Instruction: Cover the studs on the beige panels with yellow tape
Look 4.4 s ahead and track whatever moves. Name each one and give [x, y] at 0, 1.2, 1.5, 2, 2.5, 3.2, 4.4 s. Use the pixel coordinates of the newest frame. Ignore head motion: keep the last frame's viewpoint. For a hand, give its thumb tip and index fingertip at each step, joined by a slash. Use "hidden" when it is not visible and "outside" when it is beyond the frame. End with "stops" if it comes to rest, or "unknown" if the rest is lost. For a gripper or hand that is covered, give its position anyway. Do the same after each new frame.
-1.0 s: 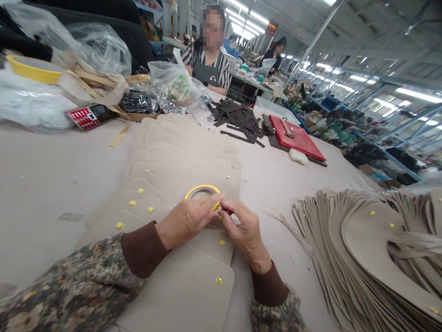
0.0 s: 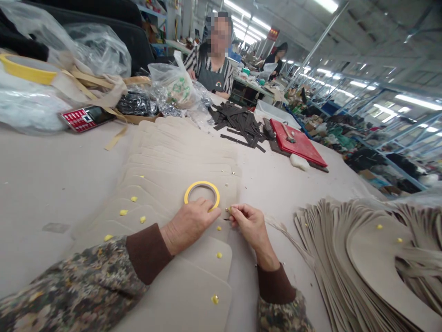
left hand: [212, 212]/[212, 218] [211, 216]/[210, 221] [210, 212]/[212, 217] [217, 215]/[225, 203] [213, 212]/[216, 219] [211, 221]/[209, 225] [206, 211]/[208, 214]
right hand: [232, 208]/[229, 211] [228, 208]/[225, 209] [225, 226]/[222, 232] [226, 216]/[220, 212] [226, 218]/[220, 219] [224, 203]/[223, 208] [225, 214]/[223, 216]

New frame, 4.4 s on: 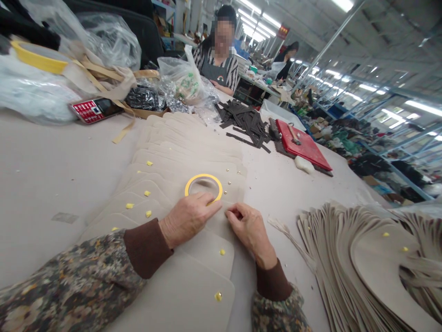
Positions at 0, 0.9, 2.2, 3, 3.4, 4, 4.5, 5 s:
thin yellow tape roll: [204, 189] [192, 190] [197, 201] [196, 202] [199, 196] [203, 202] [201, 191] [196, 192]
left hand: [210, 209]/[212, 212] [201, 205]/[203, 209] [207, 216]/[206, 223] [202, 219]/[204, 225] [206, 214]/[210, 218] [213, 219]/[223, 211] [214, 209]/[214, 215] [207, 210]/[206, 215]
right hand: [229, 213]/[226, 215] [227, 231]/[224, 233] [225, 216]/[225, 223] [226, 223]/[225, 227] [219, 223]/[218, 231] [224, 219]/[213, 222] [223, 209]/[219, 212] [225, 204]/[225, 211]

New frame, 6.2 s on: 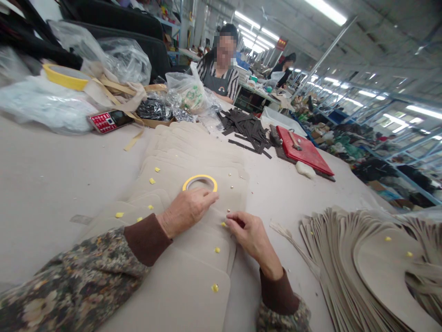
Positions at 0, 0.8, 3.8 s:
thin yellow tape roll: [200, 187] [211, 198] hidden
left hand: [211, 201]/[215, 202] [221, 212]/[225, 217] unknown

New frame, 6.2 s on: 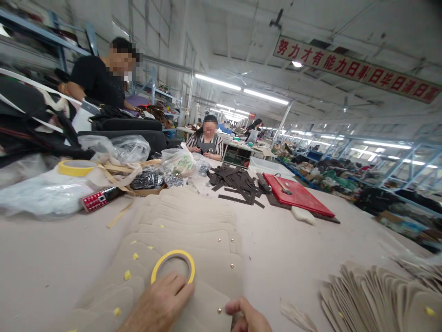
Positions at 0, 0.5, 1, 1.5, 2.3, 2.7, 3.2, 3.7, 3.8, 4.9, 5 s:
thin yellow tape roll: [173, 271] [202, 281] [199, 286] [197, 284] [189, 280] [189, 278] [195, 272] [203, 287] [202, 288] [195, 273] [194, 274]
left hand: [173, 297]/[188, 301] [213, 301]/[227, 277] [214, 314]/[223, 309] [212, 311]/[212, 328] [201, 307]/[203, 316] [199, 306]/[202, 314] [203, 295]/[215, 296] [213, 314]/[226, 299] [213, 310]/[223, 313] [202, 301]/[207, 309] [200, 301]/[207, 309]

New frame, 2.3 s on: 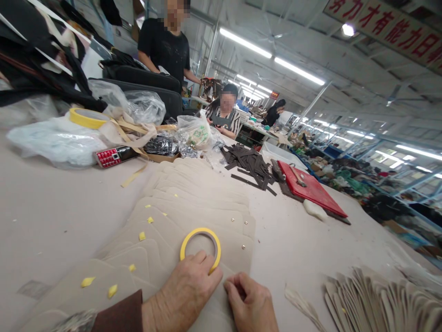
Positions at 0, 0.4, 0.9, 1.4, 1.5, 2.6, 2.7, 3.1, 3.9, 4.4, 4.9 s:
thin yellow tape roll: [200, 251] [200, 249] [210, 248] [219, 265] [217, 264] [206, 246] [205, 246] [204, 248] [216, 260] [213, 254] [205, 241]
left hand: [211, 277]/[212, 286] [209, 276]/[211, 284] [217, 272]/[229, 274] [229, 294]/[244, 283] [229, 289]/[237, 293] [211, 272]/[215, 280] [209, 272]/[216, 280] [205, 272]/[214, 280] [225, 282]/[241, 276] [220, 275]/[227, 289] [209, 260]/[215, 270]
right hand: [228, 280]/[227, 293] [230, 286]/[228, 295] [232, 297]/[225, 299] [245, 294]/[233, 298] [249, 296]/[237, 304] [240, 282]/[235, 292] [240, 281]/[237, 282] [240, 284]/[237, 293] [241, 288]/[230, 285] [234, 277]/[231, 285] [245, 258]/[244, 271]

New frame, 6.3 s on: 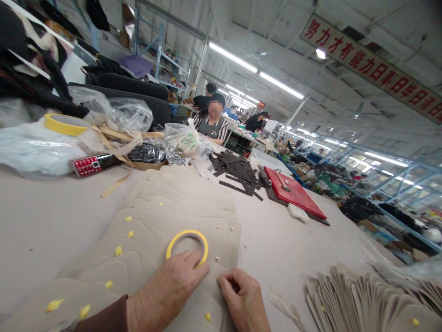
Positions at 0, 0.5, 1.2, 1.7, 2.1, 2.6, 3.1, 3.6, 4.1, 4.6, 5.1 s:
thin yellow tape roll: [187, 250] [194, 258] [188, 254] [185, 243] [187, 242] [183, 244] [184, 246] [192, 249] [192, 253] [189, 251] [188, 249]
left hand: [191, 272]/[200, 280] [205, 280]/[223, 262] [198, 269]/[205, 280] [195, 262]/[198, 272] [194, 264]/[198, 270] [187, 264]/[198, 268] [191, 270]/[197, 276] [198, 270]/[205, 279] [200, 274]/[210, 278] [195, 273]/[203, 282] [192, 270]/[197, 277]
right hand: [223, 277]/[220, 288] [225, 280]/[219, 274] [214, 270]/[210, 279] [219, 257]/[219, 266] [216, 256]/[214, 266] [217, 260]/[214, 266] [224, 252]/[229, 246] [226, 265]/[222, 271] [217, 274]/[207, 279] [209, 270]/[209, 279] [222, 245]/[221, 252]

